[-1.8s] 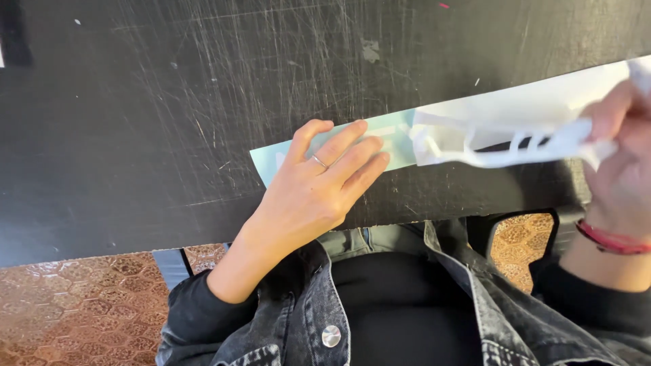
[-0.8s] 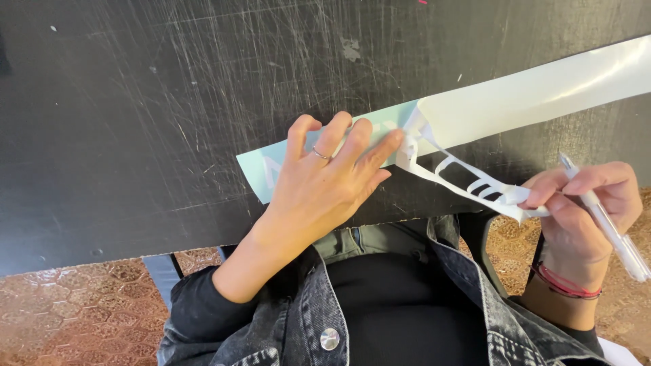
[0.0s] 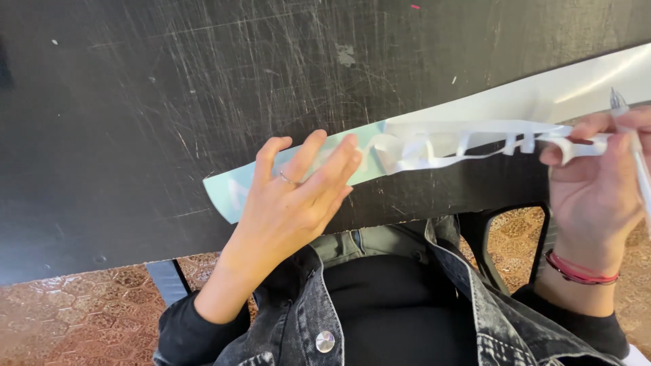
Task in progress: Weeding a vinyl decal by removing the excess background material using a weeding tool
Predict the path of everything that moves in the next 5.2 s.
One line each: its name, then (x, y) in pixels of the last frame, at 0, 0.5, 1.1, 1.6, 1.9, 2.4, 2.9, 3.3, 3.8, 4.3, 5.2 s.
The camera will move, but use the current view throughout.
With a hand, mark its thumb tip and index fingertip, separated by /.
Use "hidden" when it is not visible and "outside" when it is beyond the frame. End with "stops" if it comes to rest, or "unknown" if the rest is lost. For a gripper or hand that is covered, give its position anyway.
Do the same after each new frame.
mint green backing strip with white letters: (470, 120) (462, 119) (461, 120) (460, 120) (447, 125) (443, 122) (444, 121) (410, 126) (390, 130) stops
white excess vinyl: (488, 140) (470, 167) (471, 168) (494, 155) (499, 163) (493, 191) (473, 212) (493, 193) (473, 189) (473, 183) (483, 187)
clear pen-style weeding tool: (637, 155) (613, 194) (576, 184) (609, 196) (614, 206) (598, 239) (580, 273) (635, 270) (596, 234) (592, 232) (607, 243)
left hand: (348, 172)/(353, 154) (353, 163)/(345, 160) (391, 177)/(372, 153) (390, 190)/(365, 149) (365, 167)/(354, 148) (362, 144)/(387, 124) (364, 153)/(399, 121) (334, 156)/(356, 131) (336, 135)/(364, 131) (385, 168)/(382, 117) (381, 163)/(373, 122)
right hand: (623, 137)/(622, 122) (571, 148)/(590, 151) (518, 152)/(580, 152) (572, 137)/(621, 144) (582, 141)/(620, 147) (572, 186)/(627, 193) (601, 246)/(572, 257) (606, 210)/(635, 206) (567, 198)/(606, 199) (568, 203)/(603, 200) (577, 205)/(610, 205)

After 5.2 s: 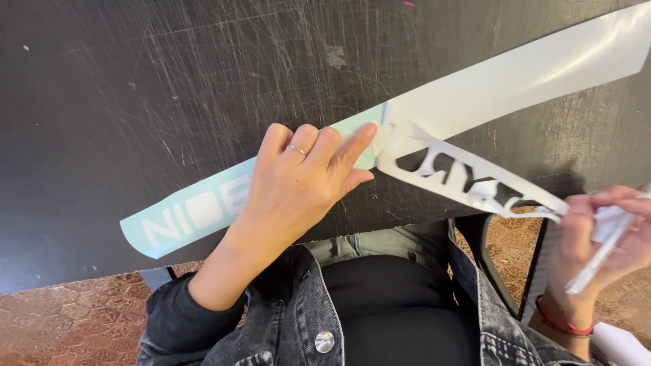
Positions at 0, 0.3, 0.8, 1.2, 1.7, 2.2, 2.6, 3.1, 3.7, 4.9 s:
mint green backing strip with white letters: (386, 134) (369, 138) (334, 150) (335, 150) (325, 152) (329, 150) (317, 152) (320, 152) (321, 152) (328, 152)
white excess vinyl: (482, 185) (505, 177) (502, 178) (509, 173) (505, 168) (523, 188) (512, 175) (517, 184) (507, 184) (484, 212)
clear pen-style weeding tool: (608, 244) (633, 270) (632, 264) (639, 263) (635, 263) (620, 204) (597, 120) (587, 150) (580, 143) (558, 211)
left hand: (376, 165)/(367, 124) (366, 163)/(355, 130) (345, 149)/(372, 134) (342, 151)/(359, 139) (367, 162)/(366, 138) (371, 168)/(362, 135) (371, 166)/(355, 138) (385, 193)/(377, 126) (378, 191)/(368, 128) (379, 176)/(363, 125)
right hand: (579, 204)/(613, 205) (632, 201)/(631, 198) (624, 197)/(636, 190) (641, 191)/(629, 203) (637, 190)/(616, 189) outside outside/(626, 118) outside/(596, 149) outside/(590, 142) (602, 206)/(546, 217)

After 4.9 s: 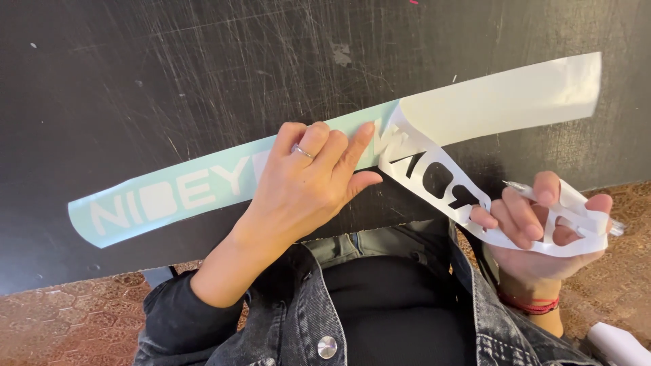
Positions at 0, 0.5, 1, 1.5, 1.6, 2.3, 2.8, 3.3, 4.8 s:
white excess vinyl: (488, 208) (489, 208) (499, 202) (492, 207) (492, 202) (495, 207) (511, 191) (509, 190) (544, 183)
clear pen-style weeding tool: (561, 206) (566, 205) (588, 205) (573, 204) (571, 203) (581, 216) (607, 197) (602, 199) outside
left hand: (384, 173)/(368, 123) (386, 168)/(372, 122) (373, 162)/(373, 121) (380, 153)/(373, 122) (382, 149)/(374, 131) (387, 176)/(374, 141) (386, 167)/(393, 133) (395, 171)/(397, 121) (384, 137)/(438, 132)
right hand: (605, 201)/(550, 212) (611, 199)/(557, 210) (635, 202)/(578, 209) (619, 198)/(565, 209) (616, 197)/(564, 209) (620, 222)/(581, 243) (649, 200)/(601, 196) (644, 200)/(593, 200) (649, 232)/outside

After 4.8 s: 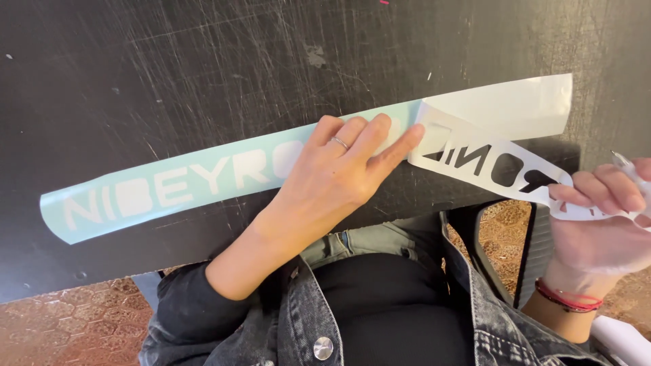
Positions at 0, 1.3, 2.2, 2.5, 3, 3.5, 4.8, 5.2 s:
mint green backing strip with white letters: (309, 154) (242, 168) (245, 176) (245, 176) (246, 172) stops
white excess vinyl: (529, 175) (533, 184) (470, 233) (466, 234) (475, 218) (503, 194) (518, 32) (489, 2)
clear pen-style weeding tool: (633, 175) outside (559, 256) (565, 285) (555, 275) (586, 255) outside outside
left hand: (364, 133)/(415, 126) (345, 144)/(341, 162) (382, 141)/(377, 120) (381, 142)/(374, 124) (382, 150)/(374, 125) (381, 156)/(373, 126) (382, 158)/(385, 130) (381, 155)/(380, 128)
right hand: (632, 220)/outside outside (562, 267)/(535, 266) (532, 291)/(523, 262) (510, 269)/(546, 270) (555, 236)/(580, 233) outside outside

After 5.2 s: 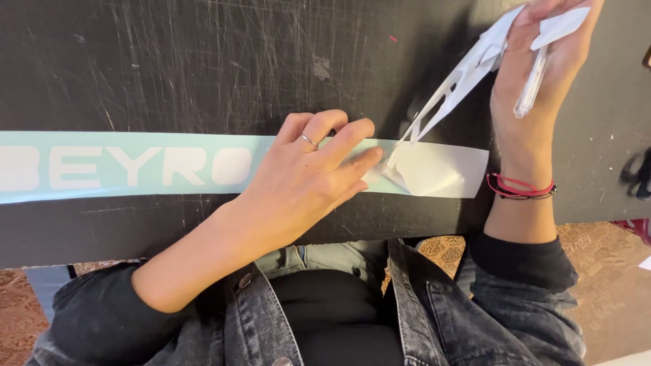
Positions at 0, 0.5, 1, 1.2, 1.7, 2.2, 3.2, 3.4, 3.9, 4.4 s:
mint green backing strip with white letters: (224, 164) (222, 168) (228, 166) (225, 166) (232, 167) (236, 162) (239, 164) (238, 167) stops
white excess vinyl: (476, 67) (467, 73) (486, 219) (489, 198) (486, 191) (484, 189) (467, 215) (482, 213) (488, 219) (487, 222)
clear pen-style weeding tool: (534, 76) (507, 68) (567, 241) (562, 217) (551, 211) (548, 213) (521, 254) (548, 261) (560, 271) (554, 267)
left hand: (363, 176)/(371, 152) (361, 168)/(367, 159) (365, 158)/(365, 155) (366, 162)/(367, 155) (354, 157)/(396, 150) (367, 173)/(413, 152) (346, 164)/(403, 159) (343, 162)/(389, 158) (390, 181)/(413, 161) (394, 183)/(426, 160)
right hand: (533, 15)/(535, 19) (530, 35)/(529, 24) (542, 216)/(554, 224) (538, 197)/(554, 197) (544, 192)/(548, 190) (549, 189)/(545, 196) (516, 237)/(521, 235) (544, 240)/(545, 241) (550, 253)/(558, 251) (548, 247)/(553, 244)

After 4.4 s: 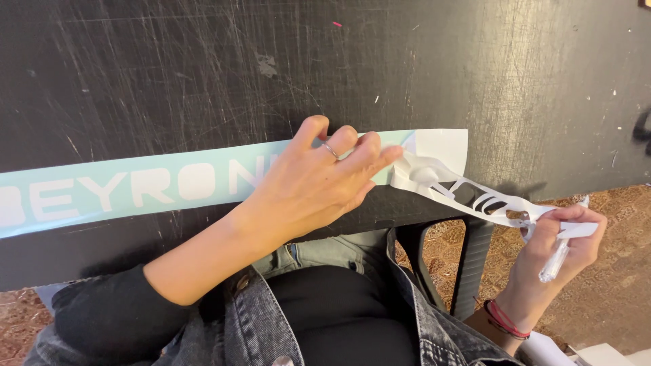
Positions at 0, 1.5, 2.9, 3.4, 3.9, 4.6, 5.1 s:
mint green backing strip with white letters: (199, 178) (199, 177) (200, 144) (197, 153) stops
white excess vinyl: (486, 202) (506, 208) hidden (592, 329) (503, 321) (299, 223) (443, 300)
clear pen-style weeding tool: (563, 244) (582, 255) hidden hidden (546, 365) (514, 334) (495, 315)
left hand: (371, 173)/(397, 145) (402, 165)/(437, 146) (412, 167)/(419, 128) (472, 282)/(492, 287) outside/(530, 239) (276, 218)/(286, 197) (443, 342)/(485, 255)
right hand: (554, 222)/(559, 219) (567, 233)/(573, 232) unknown

